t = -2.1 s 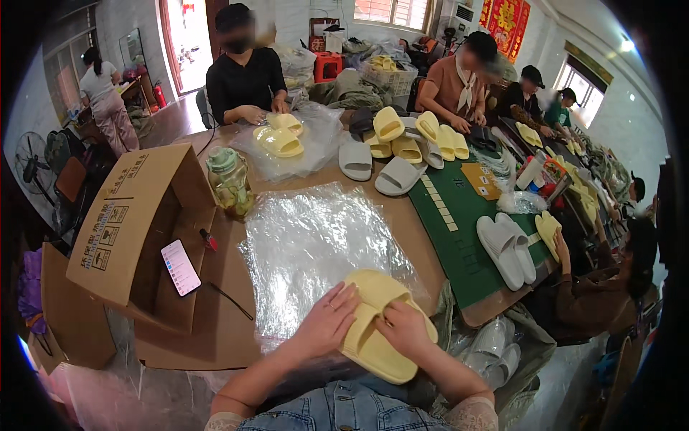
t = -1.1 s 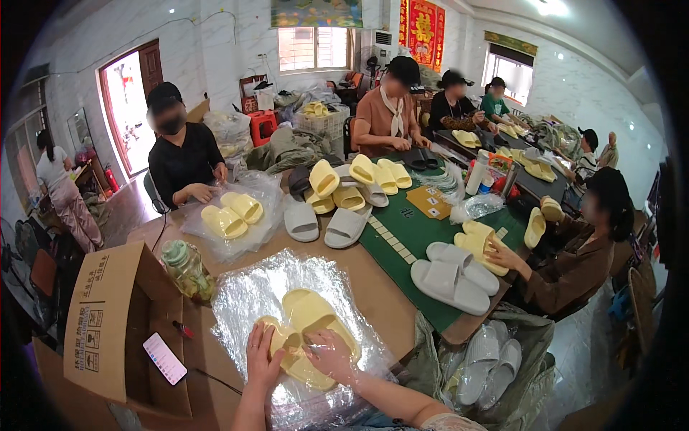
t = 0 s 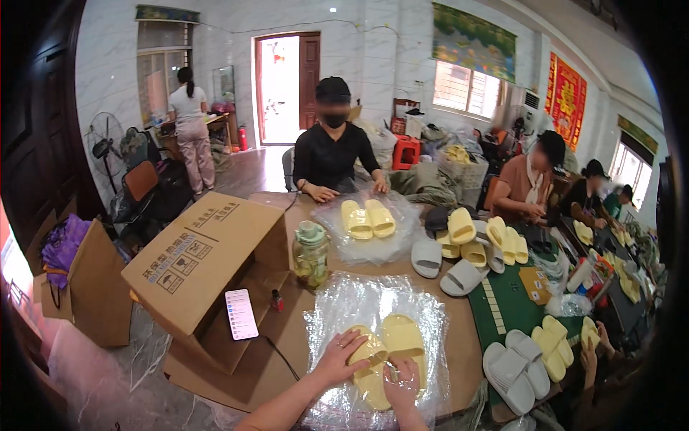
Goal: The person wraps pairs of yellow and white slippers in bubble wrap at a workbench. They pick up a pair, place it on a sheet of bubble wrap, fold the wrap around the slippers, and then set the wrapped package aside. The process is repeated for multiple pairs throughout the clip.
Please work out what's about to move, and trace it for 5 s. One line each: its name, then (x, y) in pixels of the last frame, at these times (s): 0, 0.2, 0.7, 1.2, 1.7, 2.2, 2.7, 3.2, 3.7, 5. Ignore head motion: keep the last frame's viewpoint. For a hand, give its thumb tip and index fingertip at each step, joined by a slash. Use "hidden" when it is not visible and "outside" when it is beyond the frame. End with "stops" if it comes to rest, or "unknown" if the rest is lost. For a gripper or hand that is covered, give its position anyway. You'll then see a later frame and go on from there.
pair of yellow slippers: (386, 359) (385, 359) (385, 360) (387, 358) (386, 359) (386, 359) (386, 359) (386, 360) (388, 361) (392, 373)
right hand: (387, 368)/(393, 360) (386, 368)/(392, 360) (386, 369)/(392, 359) (388, 369)/(392, 360) (386, 369)/(392, 359) (386, 370)/(392, 359) (386, 369)/(392, 359) (388, 370)/(391, 362) outside (387, 375)/(397, 374)

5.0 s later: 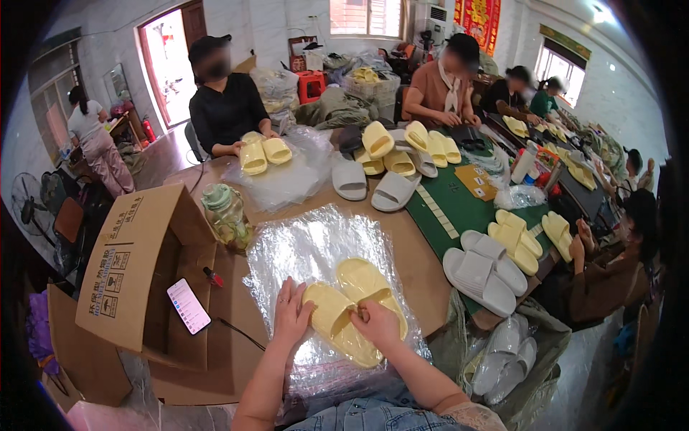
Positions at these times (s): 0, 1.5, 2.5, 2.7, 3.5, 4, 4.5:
pair of yellow slippers: (355, 310) (549, 304) (520, 361) (516, 347) (526, 348) stops
clear plastic bag: (336, 296) (547, 313) (519, 364) (513, 349) (523, 351) stops
pair of white slippers: (484, 272) (484, 272) (484, 272) (484, 272) (446, 274) (444, 277) (453, 287)
left hand: (310, 305)/(303, 285) (308, 305)/(304, 289) (307, 310)/(302, 292) (308, 312)/(301, 292) (310, 313)/(302, 294) (336, 351)/(330, 320) (341, 345)/(336, 320)
right hand: (351, 314)/(362, 309) (543, 314)/(540, 311) (522, 356)/(522, 359) (518, 345)/(518, 346) (443, 272)/(452, 265) (439, 275)/(450, 268) (456, 283)/(463, 279)

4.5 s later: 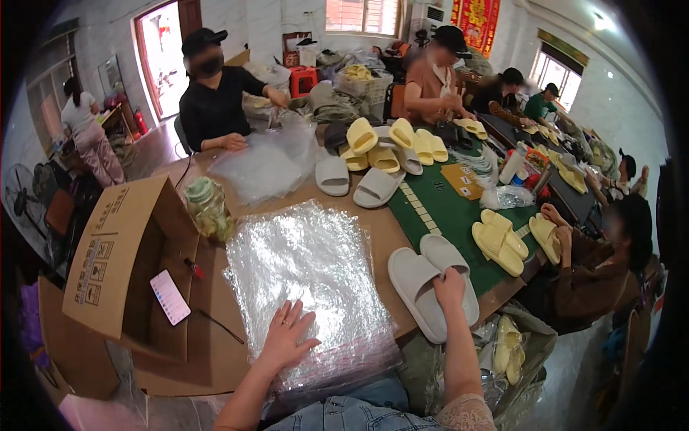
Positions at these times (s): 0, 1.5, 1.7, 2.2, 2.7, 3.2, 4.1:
pair of white slippers: (433, 284) (395, 352) (391, 357) (379, 340) (328, 313) (325, 299) (327, 305)
left hand: (317, 341)/(312, 315) (320, 337)/(319, 320) (316, 322)/(317, 310) (331, 331)/(337, 313) (348, 359)/(363, 339) (320, 346)/(326, 320) (304, 322)/(292, 286)
right hand: (436, 280)/(444, 277) (408, 353)/(406, 337) (403, 358)/(400, 340) (377, 343)/(385, 333) (335, 321)/(343, 313) (321, 307)/(337, 296) (322, 307)/(337, 297)

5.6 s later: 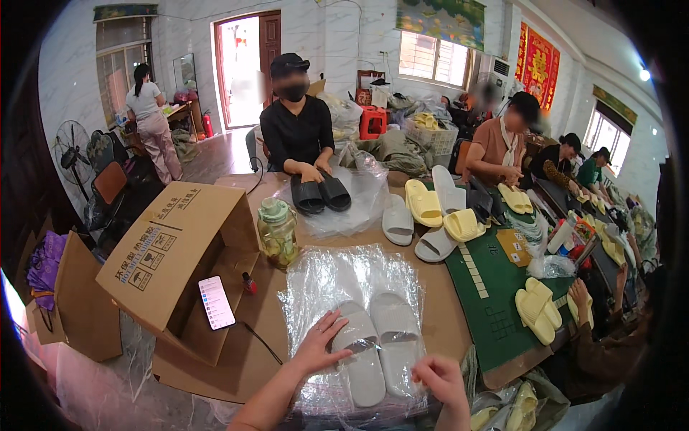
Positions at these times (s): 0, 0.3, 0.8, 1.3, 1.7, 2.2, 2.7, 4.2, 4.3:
right hand: (414, 375)/(411, 373) (370, 346)/(387, 352) (370, 348)/(386, 355) (368, 351)/(383, 346) (368, 349)/(381, 348) (368, 350)/(381, 348) (369, 351)/(380, 347) (376, 351)/(385, 352) (377, 351)/(385, 352)

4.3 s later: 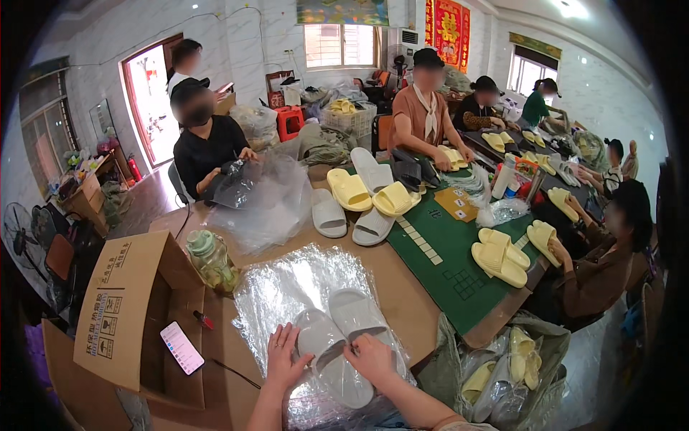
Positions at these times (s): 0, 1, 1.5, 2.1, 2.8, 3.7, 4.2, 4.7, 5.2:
pair of white slippers: (348, 345) (348, 342) (375, 331) (515, 387) (475, 391) (486, 381) stops
clear plastic bag: (327, 334) (333, 332) (377, 335) (521, 391) (481, 392) (488, 381) stops
pair of yellow slippers: (501, 256) (501, 256) (501, 256) (501, 256) (501, 256) (425, 300) (425, 320) (392, 384) (344, 354)
clear plastic bag: hidden hidden (334, 339) (334, 339) (334, 339) (334, 339) (334, 339) (311, 333) (322, 346)
left hand: (314, 357)/(298, 329) (306, 352)/(294, 328) (277, 340)/(270, 323) (282, 342)/(275, 327) (284, 345)/(277, 331) (332, 393)/(323, 358) (325, 368)/(327, 354) (327, 349)/(328, 333) (363, 380)/(369, 357)
right hand: (346, 348)/(355, 347) (345, 346)/(355, 342) (380, 334)/(387, 326) (508, 387)/(515, 380) (463, 382)/(465, 382) (421, 297)/(429, 300) (433, 319)/(438, 319) (396, 391)/(402, 384) (346, 360)/(354, 356)

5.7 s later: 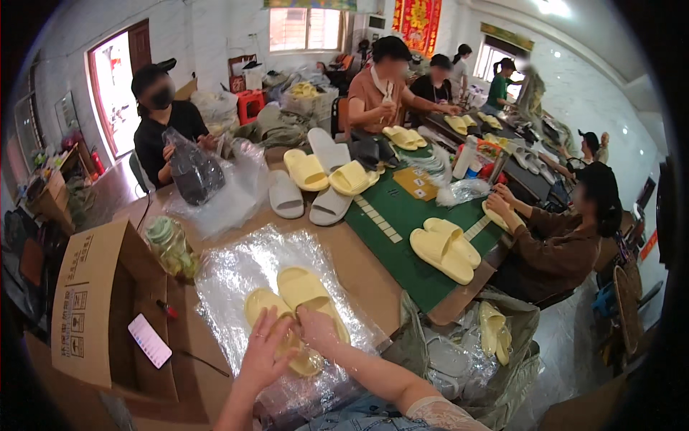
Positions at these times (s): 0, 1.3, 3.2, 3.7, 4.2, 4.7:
pair of yellow slippers: (296, 318) (296, 317) (488, 359) (440, 366) (430, 349) (435, 348)
clear plastic bag: (289, 318) (294, 313) (487, 361) (445, 370) (436, 365) (439, 356)
left hand: (297, 352)/(288, 320) (266, 337)/(256, 310) (253, 326)/(249, 311) (254, 328)/(250, 313) (257, 329)/(253, 315) (267, 331)/(257, 317)
right hand: (292, 323)/(302, 320) (291, 338)/(293, 315) (485, 358)/(493, 355) (431, 364)/(438, 362) (419, 355)/(419, 350) (448, 255)/(457, 240)

